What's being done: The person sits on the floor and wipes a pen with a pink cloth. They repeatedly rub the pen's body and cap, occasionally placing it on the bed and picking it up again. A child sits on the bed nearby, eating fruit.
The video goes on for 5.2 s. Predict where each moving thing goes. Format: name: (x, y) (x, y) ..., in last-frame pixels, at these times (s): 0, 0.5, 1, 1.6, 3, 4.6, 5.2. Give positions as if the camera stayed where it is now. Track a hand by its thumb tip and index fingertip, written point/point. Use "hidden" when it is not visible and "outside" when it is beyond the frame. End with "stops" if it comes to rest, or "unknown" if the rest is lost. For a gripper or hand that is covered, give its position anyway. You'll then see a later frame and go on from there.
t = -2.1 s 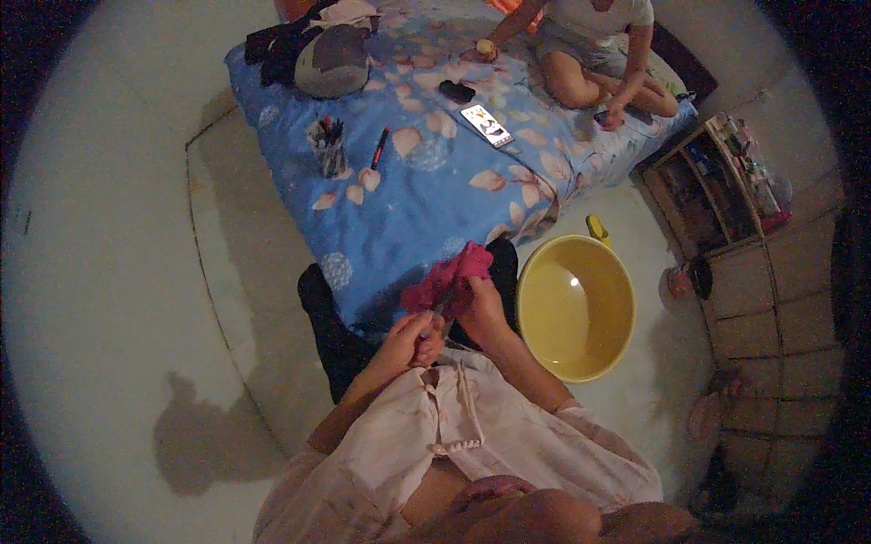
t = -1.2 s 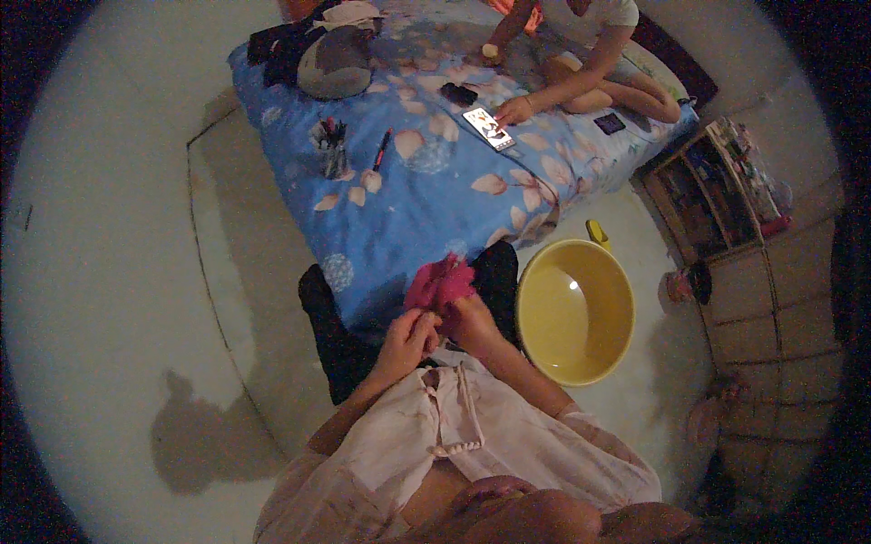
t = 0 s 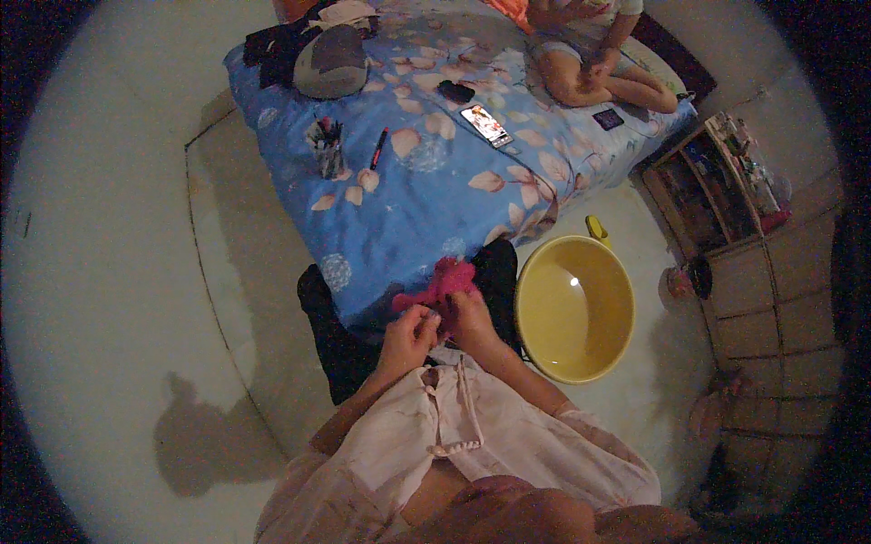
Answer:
pink cloth: (442, 284) (451, 280) (446, 284) (443, 285) (453, 279) (445, 284) (457, 273)
black pen with clear cap: (438, 307) (439, 309) (433, 317) (441, 310) (449, 292) (443, 289) (447, 302)
right hand: (451, 285)/(444, 277) (465, 274)/(457, 265) (450, 288)/(443, 280) (454, 284)/(446, 277) (463, 281)/(454, 274) (459, 284)/(448, 272) (475, 272)/(463, 262)

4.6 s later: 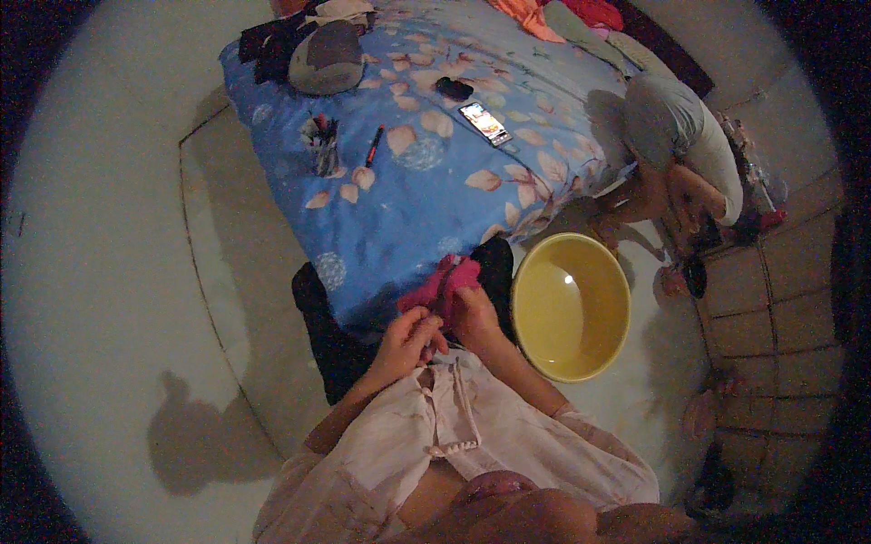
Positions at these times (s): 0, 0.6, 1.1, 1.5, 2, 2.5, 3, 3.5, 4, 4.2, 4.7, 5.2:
pink cloth: (442, 284) (454, 274) (450, 273) (440, 280) (441, 278) (427, 281) (432, 276) (434, 271) (431, 269) (418, 278) (425, 277) (417, 279)
black pen with clear cap: (441, 290) (445, 302) (446, 283) (436, 290) (434, 291) (433, 289) (426, 304) (432, 302) (429, 307) (419, 278) stops
left hand: (435, 318)/(437, 329) (435, 320)/(438, 329) (440, 319)/(442, 326) (436, 321)/(436, 323) (434, 317)/(439, 327) (424, 307)/(437, 321) (429, 306)/(433, 314) (422, 305)/(433, 316) (420, 305)/(432, 320) (414, 301)/(423, 314) (422, 312)/(418, 316) (424, 312)/(431, 321)
right hand: (456, 284)/(446, 272) (473, 273)/(461, 262) (465, 278)/(454, 269) (450, 282)/(438, 276) (452, 283)/(441, 276) (447, 283)/(433, 284) (440, 281)/(430, 276) (448, 259)/(437, 255) (447, 262)/(434, 258) (427, 281)/(420, 275) (432, 281)/(425, 273) (447, 277)/(425, 274)

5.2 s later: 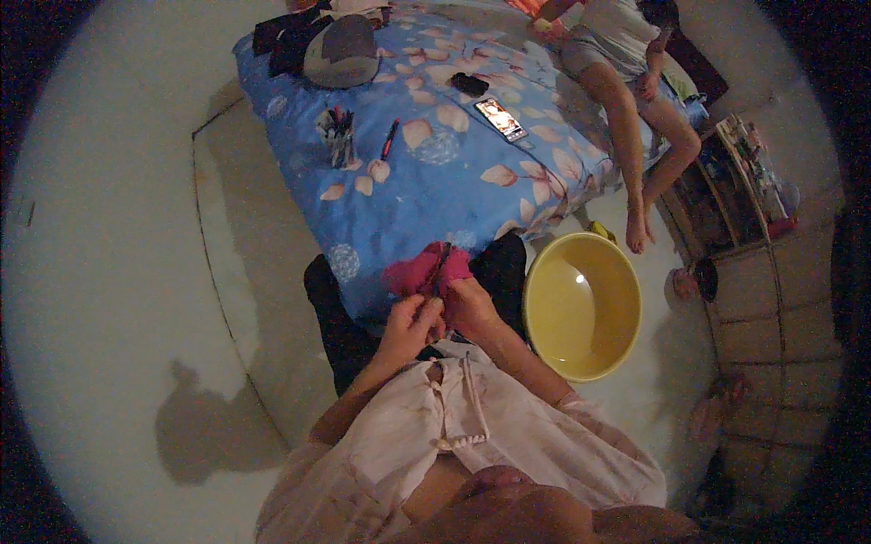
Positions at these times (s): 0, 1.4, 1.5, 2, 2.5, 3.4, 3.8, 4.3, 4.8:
pink cloth: (430, 271) (431, 277) (440, 269) (435, 271) (436, 273) (467, 259) (524, 213) (464, 268) (461, 265)
black pen with clear cap: (437, 275) (428, 272) (434, 299) (427, 293) (421, 294) (451, 284) (418, 251) (460, 289) (461, 284)
left hand: (437, 304)/(443, 313) (427, 304)/(433, 316) (438, 311)/(438, 316) (417, 305)/(430, 318) (423, 309)/(423, 316) (440, 305)/(438, 309) (418, 293)/(421, 300) (452, 313)/(442, 307) (453, 309)/(451, 315)
right hand: (460, 270)/(439, 267) (440, 282)/(431, 276) (447, 272)/(441, 265) (441, 282)/(434, 272) (442, 278)/(437, 266) (477, 254)/(470, 243) (535, 245)/(519, 214) (481, 260)/(463, 254) (489, 254)/(474, 246)

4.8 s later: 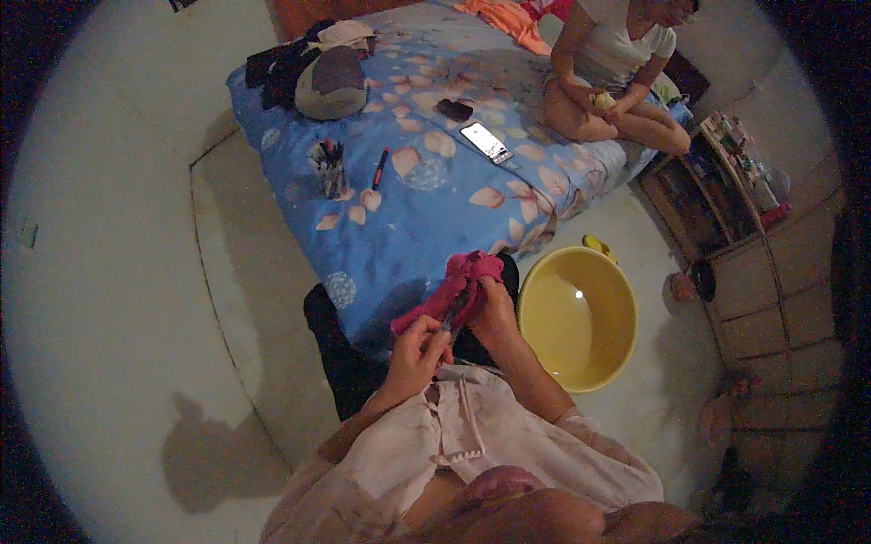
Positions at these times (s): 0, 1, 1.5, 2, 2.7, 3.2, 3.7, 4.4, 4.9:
pink cloth: (452, 288) (444, 290) (460, 290) (454, 289) (439, 306) (450, 289) (433, 292) (462, 282) (429, 304)
black pen with clear cap: (453, 307) (453, 284) (454, 309) (443, 312) (429, 315) (436, 319) (433, 298) stops
left hand: (446, 331)/(445, 337) (445, 318)/(443, 320) (447, 324)/(448, 333) (435, 335)/(433, 342) (422, 336)/(424, 344) (422, 339)/(427, 347) (420, 332)/(423, 342) (420, 338)/(423, 345) (425, 330)/(430, 331)
right hand: (478, 276)/(464, 270) (460, 299)/(446, 292) (476, 286)/(465, 278) (467, 289)/(455, 275) (451, 302)/(435, 294) (461, 291)/(446, 277) (452, 299)/(439, 289) (475, 284)/(467, 269) (448, 307)/(445, 288)

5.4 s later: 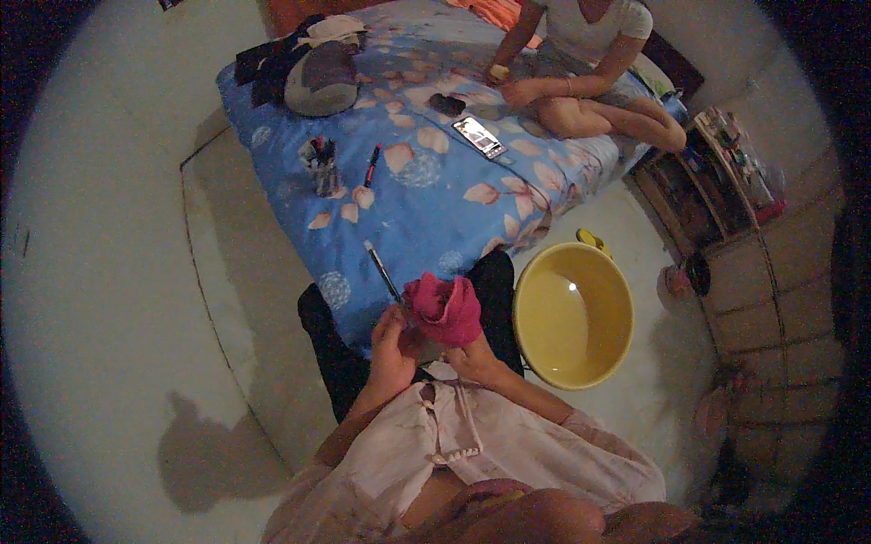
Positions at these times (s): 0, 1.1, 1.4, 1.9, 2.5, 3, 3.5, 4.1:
pink cloth: (444, 307) (446, 302) (431, 309) (443, 293) (428, 309) (434, 307) (467, 290) (453, 323)
black pen with clear cap: (385, 276) (438, 321) (436, 293) (432, 314) (439, 281) (427, 285) (448, 324) (443, 312)
left hand: (403, 317)/(409, 305) (442, 341)/(438, 331) (431, 332)/(436, 335) (435, 334)/(430, 338) (436, 329)/(426, 317) (427, 335)/(431, 338) (426, 360)/(425, 364) (432, 344)/(431, 357)
right hand: (434, 339)/(427, 309) (452, 292)/(443, 294) (434, 293)/(433, 298) (447, 283)/(444, 283) (428, 303)/(427, 294) (417, 303)/(416, 299) (474, 274)/(466, 278) (433, 319)/(434, 318)

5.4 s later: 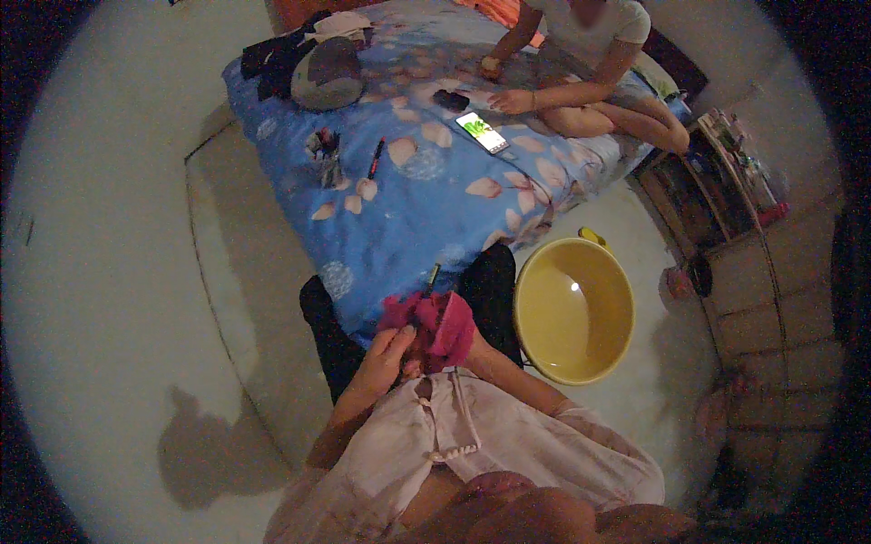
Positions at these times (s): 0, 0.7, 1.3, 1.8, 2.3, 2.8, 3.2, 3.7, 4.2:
pink cloth: (433, 328) (430, 323) (443, 326) (452, 312) (459, 312) (446, 326) (448, 323) (443, 323) (463, 295)
black pen with clear cap: (426, 294) (433, 302) (434, 299) (427, 292) (438, 312) (439, 307) (436, 295) (436, 304) (438, 319)
left hand: (405, 326)/(413, 349) (419, 332)/(413, 339) (413, 328)/(421, 352) (417, 325)/(416, 338) (428, 337)/(424, 338) (420, 328)/(412, 325) (422, 333)/(424, 329) (421, 330)/(418, 324) (426, 341)/(424, 340)
right hand: (428, 302)/(430, 296) (425, 322)/(418, 309) (432, 315)/(420, 317) (430, 297)/(422, 290) (439, 299)/(436, 300) (451, 310)/(434, 298) (433, 319)/(421, 307) (439, 306)/(430, 291) (461, 282)/(445, 276)

